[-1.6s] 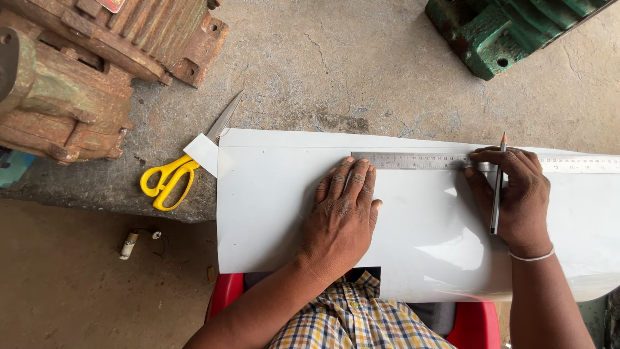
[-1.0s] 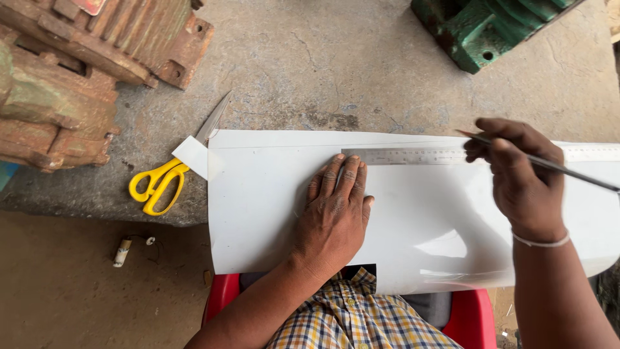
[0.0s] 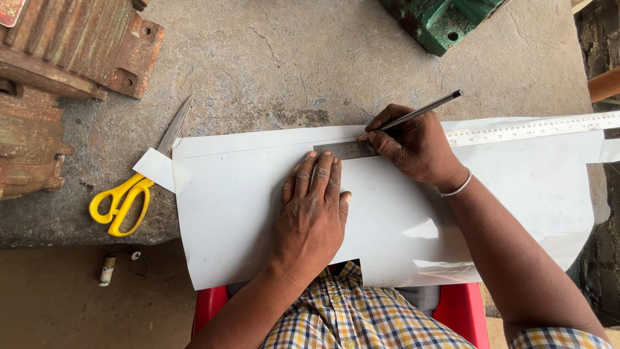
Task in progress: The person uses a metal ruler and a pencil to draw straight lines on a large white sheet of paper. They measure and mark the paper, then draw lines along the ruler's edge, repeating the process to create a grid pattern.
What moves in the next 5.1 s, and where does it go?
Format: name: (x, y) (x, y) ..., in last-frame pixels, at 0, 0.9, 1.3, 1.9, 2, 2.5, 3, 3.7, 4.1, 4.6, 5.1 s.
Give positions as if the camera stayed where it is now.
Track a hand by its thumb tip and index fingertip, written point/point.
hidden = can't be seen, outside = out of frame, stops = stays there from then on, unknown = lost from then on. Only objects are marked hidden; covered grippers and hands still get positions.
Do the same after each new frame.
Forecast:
black pencil: (412, 114) (462, 156) (464, 156) (464, 158) (464, 158) (443, 124) (418, 108) (417, 110) (539, 130) (508, 157) (511, 160)
long metal ruler: (467, 137) (438, 140) (450, 143) (445, 142) (445, 142) (483, 137) (474, 135) (474, 135) (481, 140) (489, 135) (487, 135)
left hand: (349, 198)/(332, 160) (316, 195)/(296, 162) (350, 200)/(336, 164) (350, 198)/(331, 161) (349, 198)/(331, 160) (353, 196)/(335, 159) (356, 194)/(337, 157) (356, 194)/(337, 158) (370, 195)/(342, 157) (389, 190)/(378, 154) (390, 190)/(383, 153)
right hand: (370, 138)/(369, 135) (429, 160)/(440, 138) (433, 155)/(443, 141) (431, 154)/(441, 140) (431, 154)/(440, 139) (401, 132)/(393, 120) (376, 133)/(375, 131) (377, 135)/(375, 132) (486, 115)/(478, 110) (466, 150)/(477, 135) (471, 148)/(482, 135)

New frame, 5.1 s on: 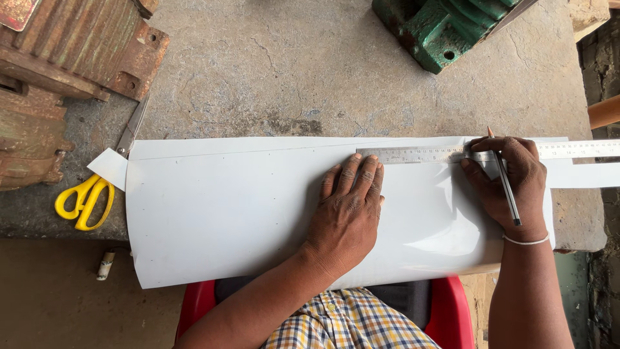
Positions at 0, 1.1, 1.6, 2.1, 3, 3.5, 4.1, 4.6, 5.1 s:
black pencil: (504, 177) (475, 128) (467, 130) (462, 131) (482, 162) outside outside outside (455, 213)
long metal ruler: (480, 152) (516, 151) (515, 146) (513, 148) (522, 157) hidden hidden (585, 169) (526, 227)
large white paper sheet: (346, 211) (346, 211) (346, 211) (346, 211) (365, 208) (362, 181) (349, 190) (344, 210) (370, 159)
left hand: (382, 202)/(376, 165) (384, 201)/(378, 165) (384, 201)/(379, 164) (384, 202)/(379, 164) (389, 219)/(388, 195) (358, 208)/(346, 158) (295, 201)/(275, 154) (306, 220)/(304, 170) (303, 173)/(296, 159)
right hand: (465, 164)/(476, 152) (426, 141)/(425, 136) (421, 145)/(420, 141) (416, 147)/(416, 142) (456, 164)/(464, 145) outside (584, 213)/(585, 196) (588, 229)/(578, 201) (418, 193)/(408, 172)

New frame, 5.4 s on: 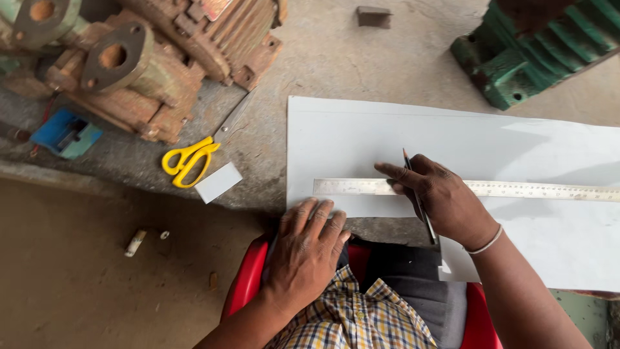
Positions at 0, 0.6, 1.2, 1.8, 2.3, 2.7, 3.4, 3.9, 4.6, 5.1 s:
black pencil: (418, 197) (489, 196) (488, 207) (504, 206) (441, 174) (387, 175) (381, 184) stops
long metal ruler: (475, 189) (421, 176) (412, 199) (415, 200) (398, 199) (419, 194) stops
large white paper sheet: (465, 174) (428, 167) stops
left hand: (347, 235)/(337, 210) (341, 229)/(323, 188) (321, 243)/(307, 211) (318, 242)/(308, 213) stops
right hand: (402, 189)/(387, 164) (451, 186)/(465, 175) (446, 206)/(459, 190) (480, 197)/(484, 186) (421, 178)/(417, 176) (345, 187)/(344, 176) (339, 200)/(344, 194) stops

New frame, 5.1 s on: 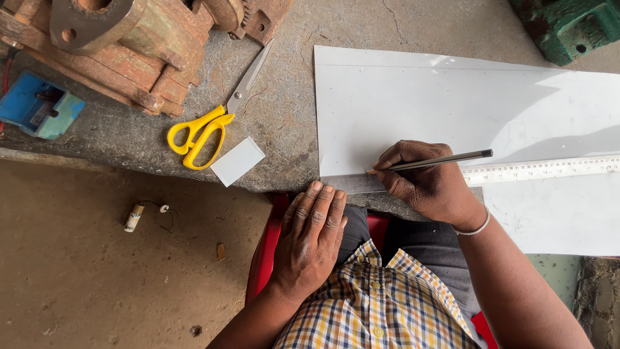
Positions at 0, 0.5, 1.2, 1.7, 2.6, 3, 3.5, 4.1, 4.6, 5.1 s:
black pencil: (430, 162) (457, 156) (514, 204) (545, 197) (469, 159) (468, 159) (551, 168) (517, 207) (513, 215) (577, 209)
long metal ruler: (475, 175) (485, 174) (492, 184) (495, 182) (519, 182) (519, 182) (512, 180) (500, 190) (491, 193) (495, 192)
left hand: (346, 224)/(340, 194) (347, 225)/(340, 194) (373, 227)/(377, 195) (367, 223)/(378, 193) (369, 223)/(377, 194) (368, 223)/(377, 195) (375, 224)/(379, 193) (369, 227)/(368, 194) (371, 225)/(383, 195) (369, 224)/(382, 194)
right hand: (377, 181)/(379, 172) (403, 164)/(396, 158) (470, 193)/(481, 172) (505, 175)/(506, 156) (422, 180)/(420, 172) (420, 180)/(418, 172) (510, 141)/(495, 137) (471, 199)/(487, 178) (473, 200)/(486, 187) (549, 185)/(539, 163)

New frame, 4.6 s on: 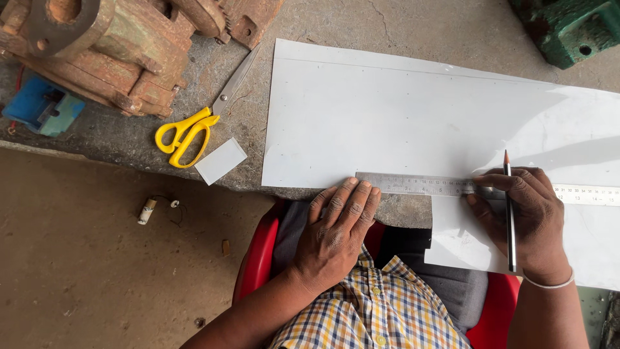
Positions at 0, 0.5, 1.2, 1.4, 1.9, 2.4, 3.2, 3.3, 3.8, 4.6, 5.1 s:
black pencil: (509, 211) (571, 204) (472, 159) (471, 159) (470, 159) (496, 151) (530, 211) (532, 212) (551, 177) (512, 156) (512, 159)
long metal ruler: (484, 189) (487, 188) (515, 181) (515, 181) (515, 182) (528, 182) (522, 187) (521, 186) (581, 185) (563, 181) (567, 185)
left hand: (363, 222)/(374, 192) (362, 220)/(373, 190) (368, 220)/(374, 187) (368, 220)/(374, 187) (366, 218)/(374, 187) (368, 218)/(375, 186) (396, 221)/(412, 191) (398, 221)/(412, 190) (396, 218)/(412, 189) stops
right hand: (468, 197)/(480, 183) (541, 179)/(531, 157) (418, 174)/(420, 165) (418, 174)/(419, 165) (416, 174)/(417, 165) (448, 158)/(440, 150) (497, 195)/(501, 178) (497, 194)/(502, 177) (490, 175)/(486, 163) (456, 173)/(457, 168) (457, 175)/(458, 169)

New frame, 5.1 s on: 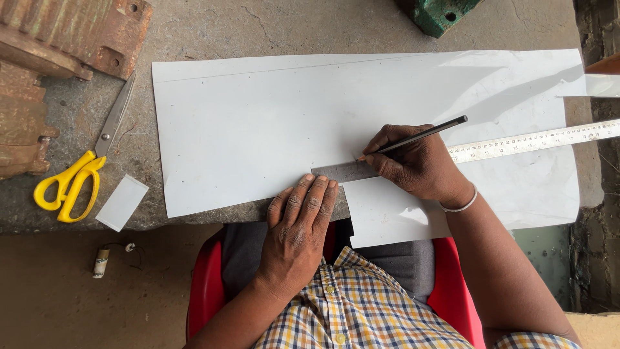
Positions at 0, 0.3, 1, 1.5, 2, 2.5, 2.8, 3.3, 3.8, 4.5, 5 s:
black pencil: (412, 139) (474, 143) (481, 177) (483, 178) (535, 160) (427, 133) (423, 133) (421, 134) (460, 135) (505, 172) (514, 166)
long metal ruler: (466, 152) (446, 158) (463, 156) (461, 156) (465, 152) (476, 148) (480, 147) (480, 146) (492, 143) stops
left hand: (321, 219)/(331, 186) (320, 220)/(330, 186) (344, 219)/(352, 183) (347, 220)/(357, 182) (346, 216)/(358, 180) (349, 216)/(358, 180) (345, 214)/(357, 180) (343, 213)/(357, 180) (343, 218)/(356, 180) (391, 214)/(383, 175) (392, 213)/(382, 174)
right hand: (367, 164)/(368, 157) (437, 120)/(421, 118) (444, 169)/(454, 149) (451, 168)/(459, 153) (504, 138)/(488, 124) (381, 158)/(379, 147) (380, 159)/(379, 149) (378, 158)/(377, 149) (418, 130)/(406, 126) (463, 163)/(477, 147) (482, 150)/(490, 133)

